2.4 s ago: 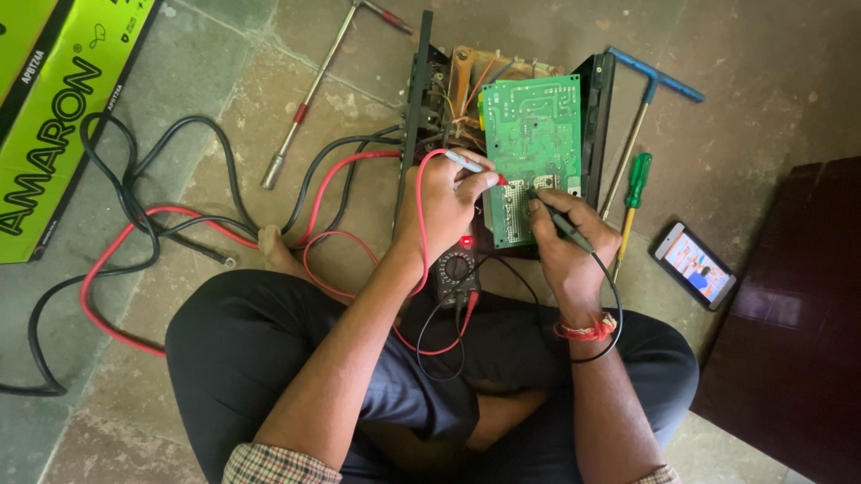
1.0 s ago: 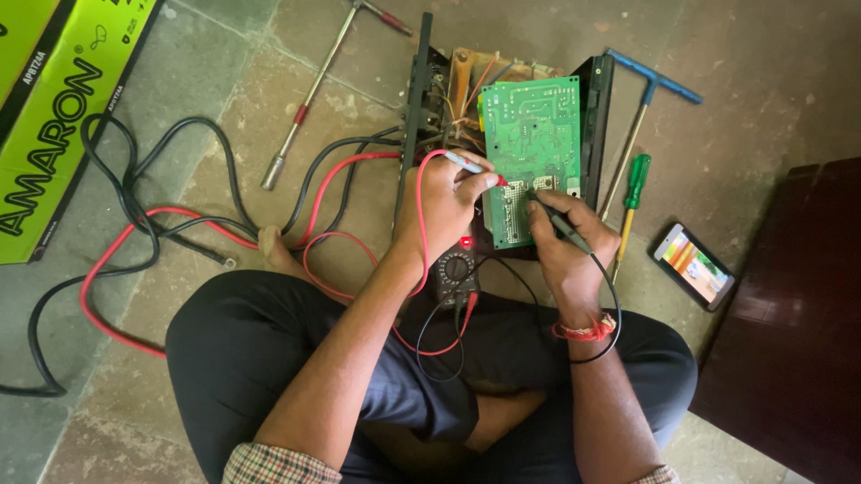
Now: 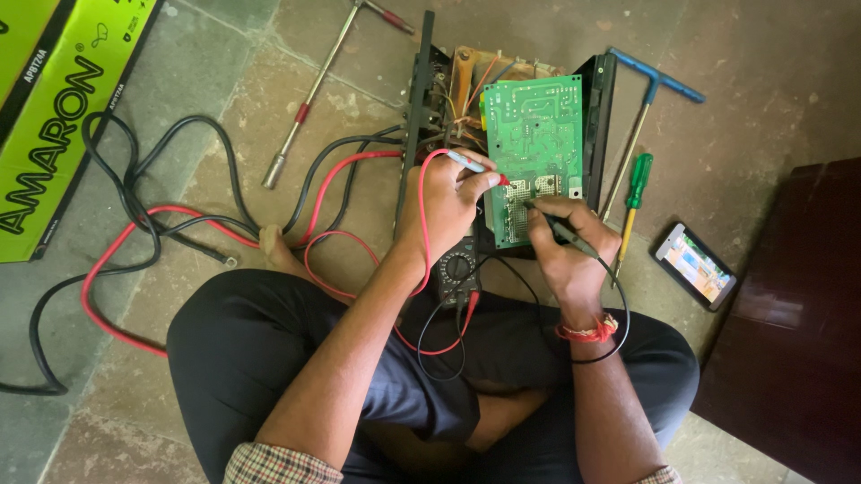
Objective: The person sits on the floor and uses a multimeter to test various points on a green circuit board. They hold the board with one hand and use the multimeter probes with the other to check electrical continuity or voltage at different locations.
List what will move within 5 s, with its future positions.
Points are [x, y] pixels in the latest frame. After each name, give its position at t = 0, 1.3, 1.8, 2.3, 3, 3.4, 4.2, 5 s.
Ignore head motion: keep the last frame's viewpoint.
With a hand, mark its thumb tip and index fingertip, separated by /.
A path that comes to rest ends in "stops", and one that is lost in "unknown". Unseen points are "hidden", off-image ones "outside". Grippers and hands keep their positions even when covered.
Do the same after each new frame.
right hand: [538, 212]/[541, 202] [536, 213]/[538, 204] [538, 214]/[538, 205] [536, 213]/[536, 203] [536, 213]/[536, 204] [536, 214]/[538, 204] [542, 213]/[544, 203] [542, 236]/[543, 229]

